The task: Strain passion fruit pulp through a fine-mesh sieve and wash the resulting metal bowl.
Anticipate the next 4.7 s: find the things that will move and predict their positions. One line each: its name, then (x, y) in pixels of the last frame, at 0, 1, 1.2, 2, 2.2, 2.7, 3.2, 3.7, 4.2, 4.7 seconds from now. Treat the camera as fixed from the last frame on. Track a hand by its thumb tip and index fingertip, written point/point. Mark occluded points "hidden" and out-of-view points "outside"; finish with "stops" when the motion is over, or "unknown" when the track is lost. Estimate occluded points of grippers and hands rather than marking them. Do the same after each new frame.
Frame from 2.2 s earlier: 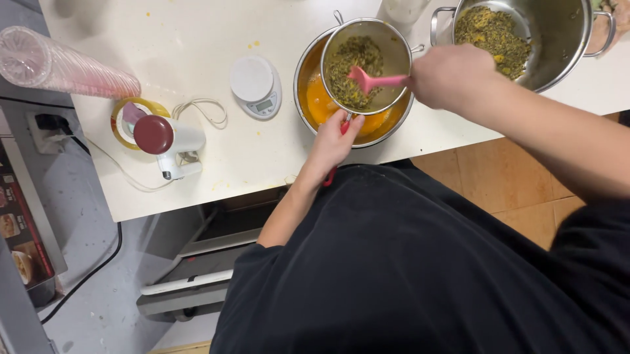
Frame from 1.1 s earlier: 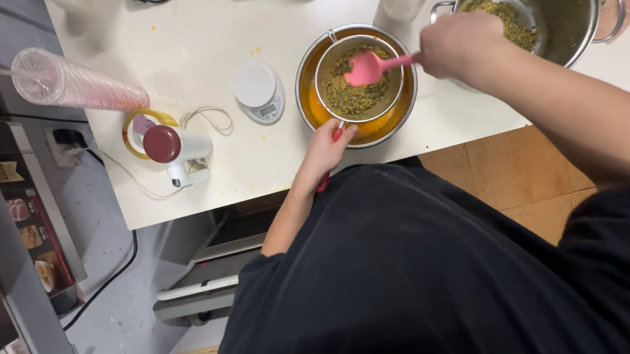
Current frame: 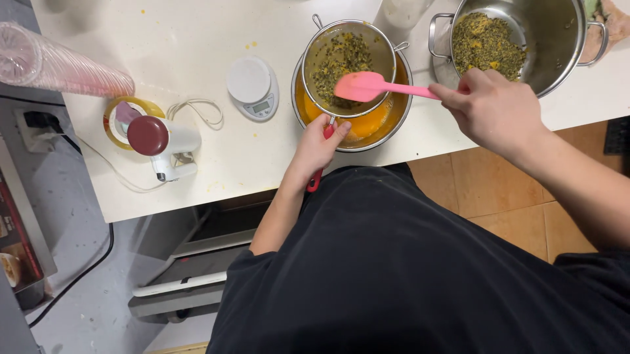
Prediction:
fine-mesh sieve with red handle: (348, 71) (342, 59) (337, 59) (332, 59) (337, 57) (338, 57) (361, 67) (349, 60) (331, 58) (322, 66)
pink silicone spatula: (386, 88) (385, 76) (381, 73) (399, 62) (375, 89) (383, 84) (422, 75) (380, 82) (390, 83) (387, 75)
left hand: (348, 123)/(337, 133) (323, 85)/(316, 85) (321, 83)/(312, 84) (329, 91)/(314, 91) (336, 91)/(323, 82) (338, 91)/(329, 85) (334, 105)/(327, 111) (331, 92)/(323, 94) (326, 98)/(313, 105) (339, 116)/(322, 121)
right hand: (451, 101)/(433, 87) (411, 102)/(403, 80) (417, 107)/(411, 84) (429, 105)/(427, 88) (408, 122)/(402, 105) (416, 116)/(413, 102) (425, 89)/(423, 71) (410, 101)/(407, 90) (424, 113)/(421, 95) (414, 119)/(412, 95)

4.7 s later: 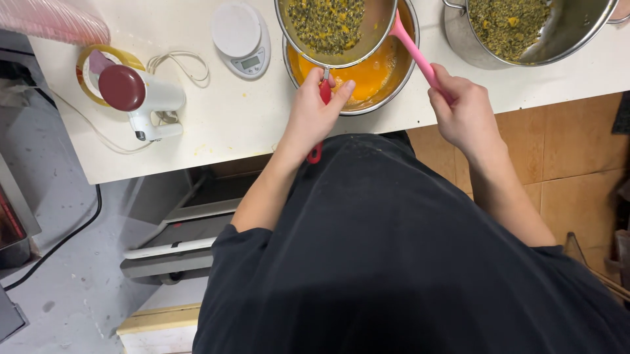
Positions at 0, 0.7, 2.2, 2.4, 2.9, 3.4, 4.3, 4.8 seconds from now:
fine-mesh sieve with red handle: (336, 25) (355, 16) outside outside outside outside outside (343, 3)
pink silicone spatula: (407, 40) (421, 40) (406, 54) (367, 58) (413, 42) (380, 62) (414, 43) (406, 57)
left hand: (351, 84)/(332, 89) (357, 81)/(345, 89) (347, 63)/(336, 76) (347, 55)/(339, 68) (347, 69)/(334, 80) (349, 59)/(337, 67) (343, 65)/(333, 72) (348, 77)/(328, 79)
right hand: (432, 92)/(432, 65) (441, 88)/(444, 63) (417, 75)/(411, 50) (412, 92)/(404, 71) (435, 76)/(435, 55) (420, 95)/(414, 79) (439, 88)/(442, 67) (437, 96)/(435, 79)

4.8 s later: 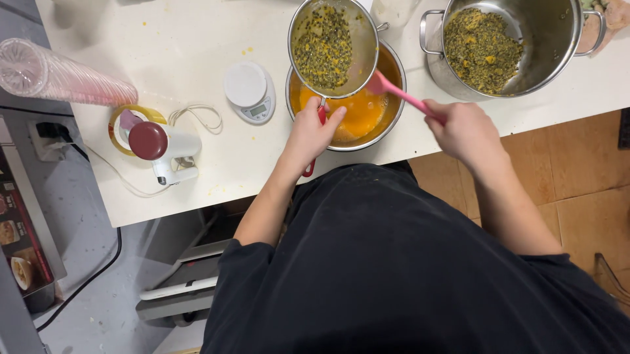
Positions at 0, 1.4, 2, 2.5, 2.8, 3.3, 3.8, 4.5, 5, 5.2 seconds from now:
fine-mesh sieve with red handle: (333, 49) (362, 70) (342, 44) (328, 48) (335, 51) (329, 49) (336, 68) (350, 77) stops
pink silicone spatula: (394, 89) (418, 85) (369, 97) (383, 97) (382, 98) (380, 103) (422, 58) (369, 78) (360, 74) (374, 83)
left hand: (342, 111)/(325, 113) (343, 127)/(332, 138) (336, 101)/(325, 112) (334, 108)/(317, 117) (340, 112)/(324, 118) (340, 109)/(325, 117) (334, 124)/(330, 134) (349, 134)/(337, 139) (355, 137)/(339, 144) (351, 132)/(337, 139)
right hand: (425, 121)/(422, 106) (418, 92)/(416, 77) (404, 116)/(397, 101) (419, 123)/(414, 108) (410, 122)/(406, 108) (416, 131)/(412, 118) (460, 94)/(459, 97) (411, 87)/(420, 82) (400, 78)/(414, 75) (410, 85)/(433, 84)

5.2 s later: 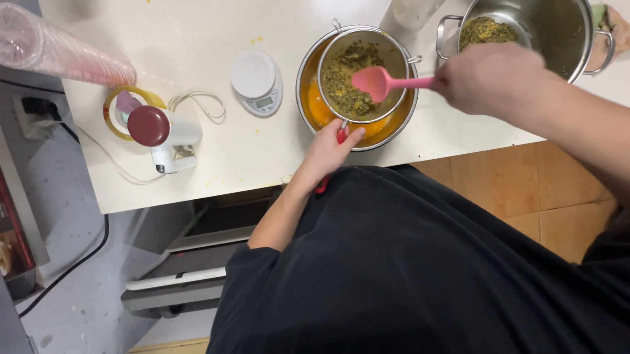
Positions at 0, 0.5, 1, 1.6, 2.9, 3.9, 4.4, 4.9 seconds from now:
fine-mesh sieve with red handle: (362, 78) (371, 74) (370, 75) (366, 68) (375, 74) (381, 76) (377, 81) (376, 80)
pink silicone spatula: (392, 84) (378, 76) (415, 50) (383, 64) (398, 68) (389, 88) (406, 77) (398, 81)
left hand: (362, 131)/(346, 137) (371, 132)/(358, 128) (373, 130)/(358, 133) (370, 125)/(354, 132) (372, 129)/(358, 136) (376, 129)/(361, 131) (372, 132)/(359, 138) (373, 132)/(359, 139)
right hand: (429, 88)/(449, 90) (418, 83)/(432, 84) (450, 66)/(471, 72) (423, 74)/(435, 75) (436, 86)/(442, 85) (431, 91)/(442, 93) (439, 85)/(459, 84) (445, 98)/(456, 95)

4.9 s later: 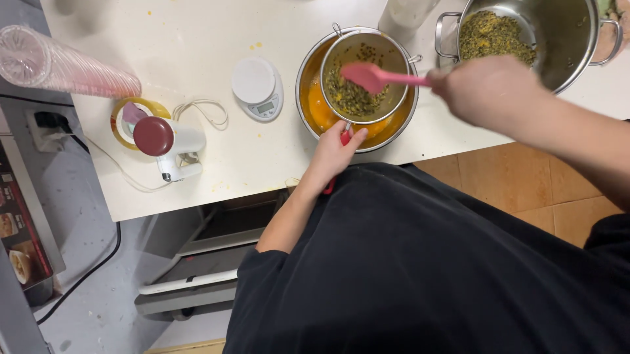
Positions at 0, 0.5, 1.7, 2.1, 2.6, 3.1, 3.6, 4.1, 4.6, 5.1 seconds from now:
fine-mesh sieve with red handle: (364, 79) (354, 68) (364, 80) (365, 77) (359, 74) (365, 75) (360, 70) (357, 81) (356, 72) (354, 71)
pink silicone spatula: (385, 78) (368, 84) (379, 90) (383, 58) (397, 81) (379, 86) (382, 58) (384, 70) (395, 73) (403, 66)
left hand: (365, 130)/(352, 138) (366, 133)/(346, 129) (371, 145)/(350, 137) (372, 145)/(350, 137) (365, 137)/(345, 136) (370, 140)/(352, 133) (371, 136)/(351, 129) (367, 138)/(348, 136) (366, 133)/(345, 135) (364, 132)/(347, 132)
right hand: (433, 91)/(444, 88) (412, 87)/(418, 89) (412, 87)/(428, 83) (441, 64)/(441, 57) (435, 88)/(432, 84) (428, 87)/(428, 80) (423, 68)/(428, 69) (441, 81)/(434, 68) (452, 95)/(440, 79) (469, 83)/(454, 76)

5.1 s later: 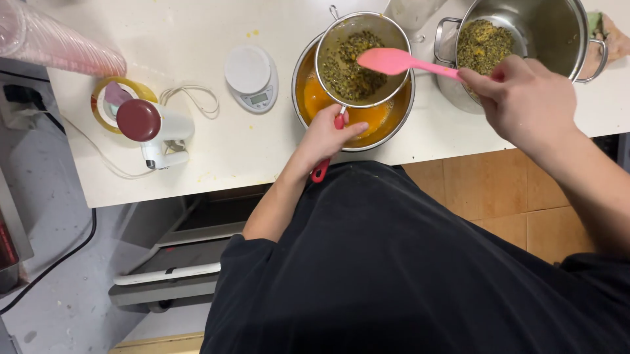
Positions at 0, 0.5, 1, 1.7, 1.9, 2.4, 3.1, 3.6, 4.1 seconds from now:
fine-mesh sieve with red handle: (361, 63) (337, 53) (348, 64) (323, 56) (318, 56) (341, 64) (361, 82) (347, 77) (232, 142)
pink silicone spatula: (412, 63) (461, 69) (412, 82) (443, 92) (422, 101) (395, 67) (465, 60) (423, 70) (426, 72)
left hand: (366, 127)/(348, 125) (349, 116)/(329, 118) (350, 134)/(329, 132) (307, 127)/(293, 129) (294, 128)/(280, 129) (295, 82)/(272, 92) (309, 97)/(251, 116) (309, 81)/(274, 108) (318, 87)/(283, 103)
right hand: (478, 86)/(462, 78) (524, 104)/(515, 91) (456, 119)/(443, 116) (459, 139)/(443, 148) (441, 143)/(424, 154) (456, 86)/(464, 80) (465, 64)/(464, 62) (448, 81)/(444, 70) (449, 89)/(453, 85)

